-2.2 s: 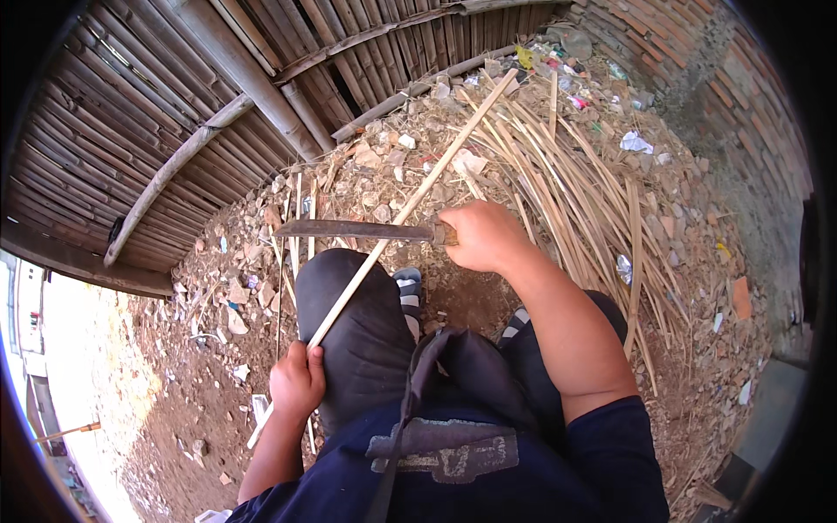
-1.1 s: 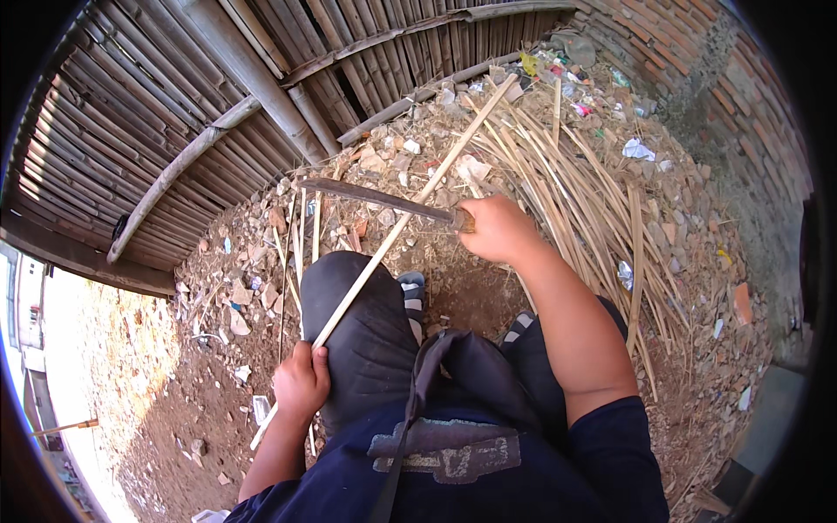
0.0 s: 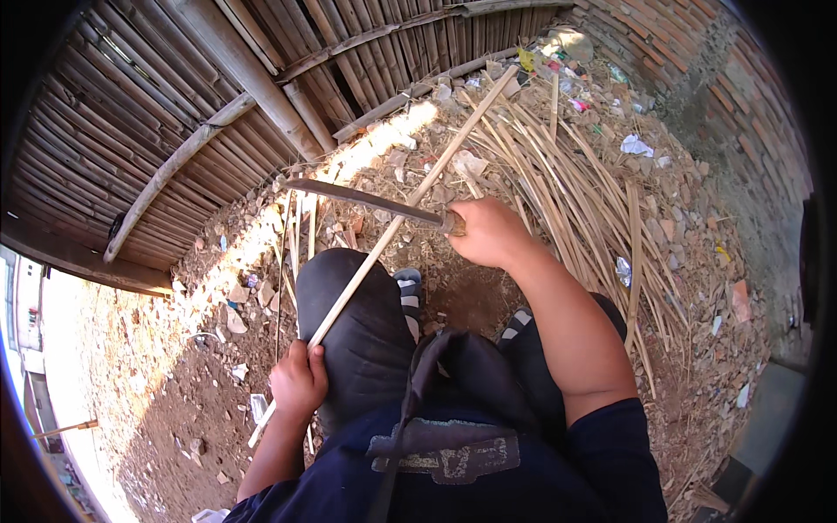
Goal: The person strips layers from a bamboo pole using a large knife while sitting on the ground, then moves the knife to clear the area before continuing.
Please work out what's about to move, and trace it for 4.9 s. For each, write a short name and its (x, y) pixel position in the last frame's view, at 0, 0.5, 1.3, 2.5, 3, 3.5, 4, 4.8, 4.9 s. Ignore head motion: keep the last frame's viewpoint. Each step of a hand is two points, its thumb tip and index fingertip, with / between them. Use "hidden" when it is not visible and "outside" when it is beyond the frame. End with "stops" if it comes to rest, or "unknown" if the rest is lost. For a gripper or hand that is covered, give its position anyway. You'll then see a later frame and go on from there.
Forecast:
large knife: (377, 203) (377, 200) (372, 222) (381, 208) (414, 169) (394, 178) (370, 199) (402, 173) (427, 138)
right hand: (458, 236)/(460, 225) (458, 237)/(459, 221) (457, 243)/(454, 223) (465, 237)/(465, 226) (478, 220)/(477, 207) (464, 223)/(469, 208) (449, 235)/(452, 221) (471, 223)/(475, 213) (481, 201)/(483, 194)

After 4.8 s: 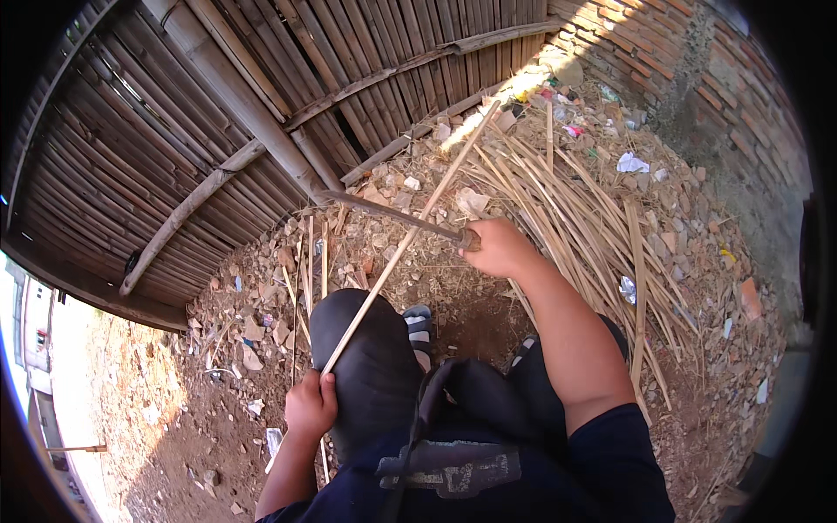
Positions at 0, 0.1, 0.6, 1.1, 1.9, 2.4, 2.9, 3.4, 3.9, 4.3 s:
large knife: (400, 217) (421, 183) (407, 213) (381, 267) (432, 185) (391, 225) (368, 270) (358, 288) (388, 218) (495, 163)
long bamboo strip: (382, 280) (385, 277) (388, 271) (386, 273) (385, 273) (377, 274) (374, 271) (375, 274) (373, 270) (365, 308)
left hand: (328, 375)/(319, 389) (327, 375)/(318, 388) (334, 373)/(324, 387) (331, 375)/(322, 389) (332, 373)/(322, 387) (329, 373)/(320, 386) (327, 373)/(318, 388) (326, 373)/(318, 387) (327, 373)/(319, 387) (303, 399)/(294, 413)
right hand: (467, 259)/(470, 249) (475, 237)/(477, 230) (469, 255)/(471, 244) (461, 276)/(457, 262) (479, 238)/(483, 225) (459, 263)/(459, 247) (453, 280)/(450, 267) (441, 294)/(438, 281) (457, 257)/(457, 243) (520, 220)/(524, 214)

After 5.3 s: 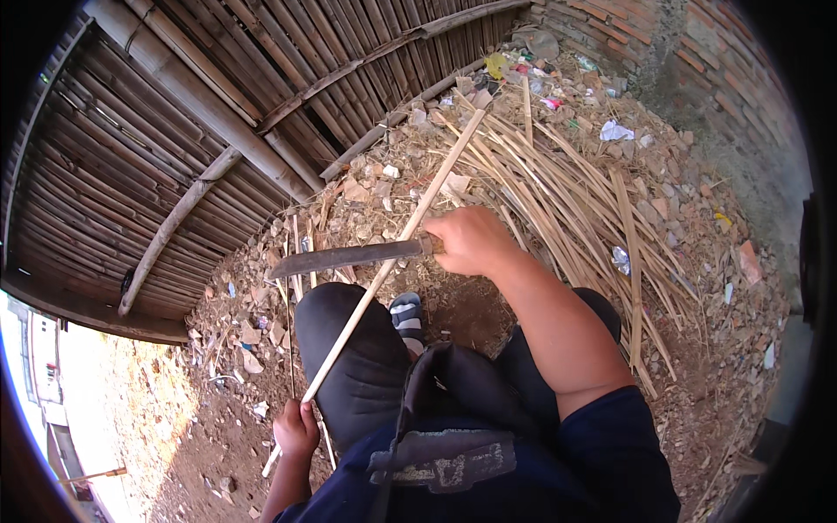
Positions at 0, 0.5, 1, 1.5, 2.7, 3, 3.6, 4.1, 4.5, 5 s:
large knife: (356, 255) (363, 269) (364, 246) (379, 210) (383, 226) (368, 242) (365, 257) (367, 266) (358, 274) (362, 237)
long bamboo strip: (374, 286) (376, 293) (375, 276) (361, 254) (371, 286) (371, 285) (369, 276) (371, 296) (368, 294) (363, 289)
left hand: (305, 403)/(301, 415) (302, 397)/(297, 405) (308, 396)/(306, 400) (308, 392)/(302, 405) (314, 392)/(305, 398) (314, 390)/(305, 397) (322, 389)/(306, 400) (316, 388)/(310, 407) (318, 385)/(311, 402) (320, 381)/(312, 396)
right hand: (442, 248)/(441, 237) (449, 264)/(445, 250) (452, 259)/(449, 245) (457, 237)/(459, 223) (454, 249)/(454, 230) (451, 252)/(452, 240) (452, 256)/(446, 240) (447, 269)/(443, 252) (436, 273)/(435, 253) (432, 266)/(436, 254)

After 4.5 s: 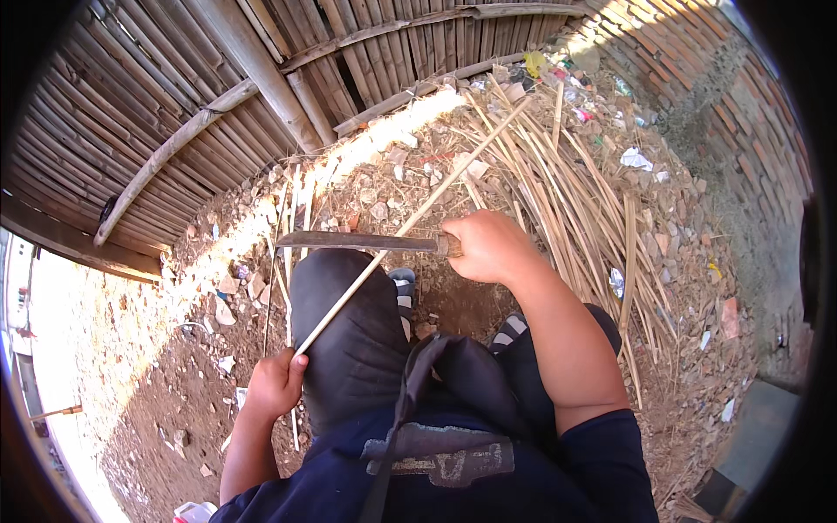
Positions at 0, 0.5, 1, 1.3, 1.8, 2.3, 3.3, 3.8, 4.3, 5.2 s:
large knife: (369, 242) (383, 204) (388, 183) (393, 188) (349, 228) (402, 185) (421, 174) (380, 193) (453, 139) (410, 197)
long bamboo strip: (373, 265) (370, 259) (369, 260) (361, 262) (356, 273) (362, 265) (346, 267) (345, 270) (349, 283) (357, 276)
left hand: (304, 356)/(292, 372) (307, 352)/(294, 366) (301, 353)/(289, 365) (302, 352)/(290, 364) (293, 378)/(282, 386) (289, 376)/(281, 388) (269, 375)/(259, 389) (269, 385)/(261, 399) (259, 381)/(249, 392) (275, 363)/(270, 371)
right hand: (453, 258)/(455, 236) (453, 250)/(457, 238) (460, 231)/(462, 213) (465, 235)/(466, 226) (445, 253)/(443, 232) (471, 242)/(470, 229) (482, 229)/(481, 216) (460, 236)/(460, 218) (487, 209)/(493, 196) (499, 228)/(494, 207)

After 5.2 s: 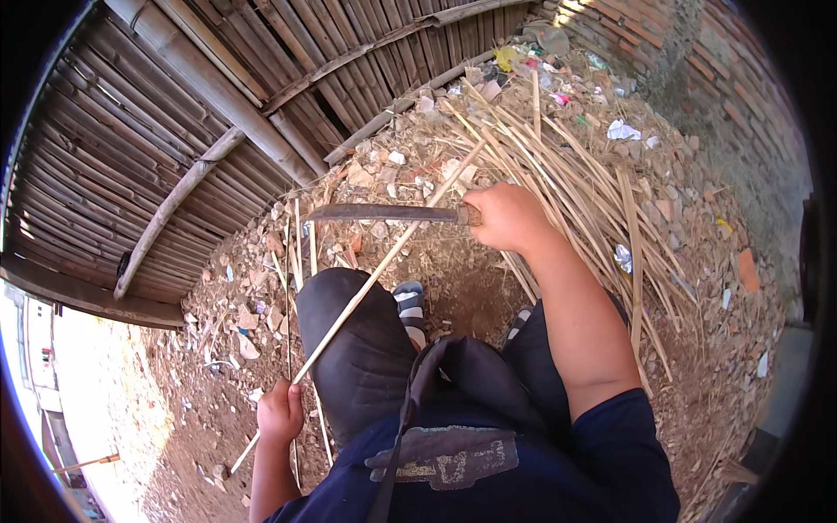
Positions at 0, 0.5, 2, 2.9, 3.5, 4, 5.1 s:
large knife: (392, 213) (392, 218) (428, 164) (473, 108) (393, 214) (392, 218) (390, 211)
long bamboo strip: (360, 295) (351, 295) (321, 309) (351, 294) (356, 281) (361, 297) (365, 295)
left hand: (295, 385)/(292, 394) (286, 387)/(283, 398) (268, 392)/(265, 405) (303, 387)/(294, 395) (316, 387)/(310, 391) (323, 383)/(313, 394) (324, 375)/(315, 384)
right hand: (480, 226)/(474, 208) (478, 225)/(471, 211) (491, 214)/(488, 203) (510, 175)/(519, 169) (465, 237)/(472, 223) (461, 247)/(465, 225) (458, 242)/(468, 235)

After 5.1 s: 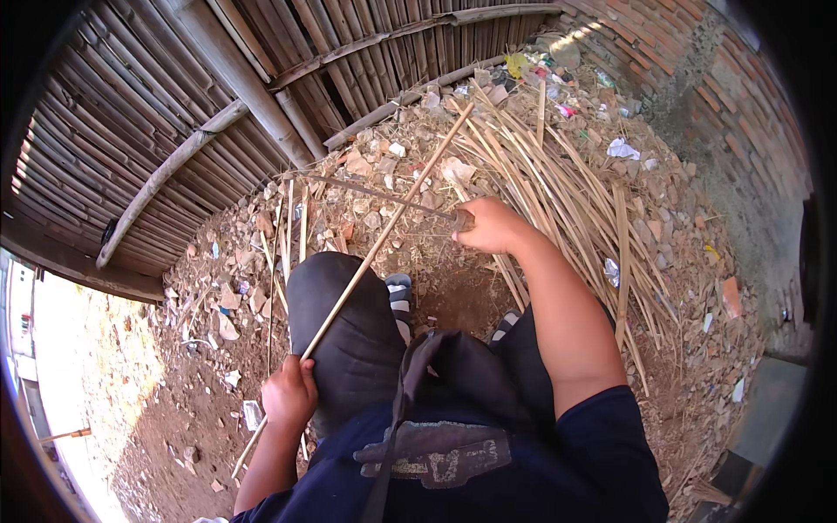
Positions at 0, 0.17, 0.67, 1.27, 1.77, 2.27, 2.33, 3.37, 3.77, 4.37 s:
large knife: (386, 197) (365, 206) (357, 240) (419, 145) (420, 153) (376, 188) (362, 221) (409, 164) (365, 235) (447, 140)
long bamboo strip: (353, 281) (349, 275) (354, 280) (352, 282) (343, 287) (331, 275) (338, 281) (346, 288) (349, 284) (342, 289)
left hand: (307, 361)/(297, 370) (307, 363)/(297, 373) (303, 358)/(292, 369) (297, 364)/(288, 372) (295, 360)/(284, 369) (286, 359)/(275, 366) (287, 364)/(276, 369) stops
right hand: (453, 234)/(463, 228) (441, 240)/(447, 227) (446, 232)/(447, 220) (471, 215)/(475, 204) (474, 210)/(476, 201) (456, 228)/(458, 219) (452, 234)/(452, 224) (471, 217)/(472, 211) (455, 242)/(457, 227) (484, 202)/(487, 193)

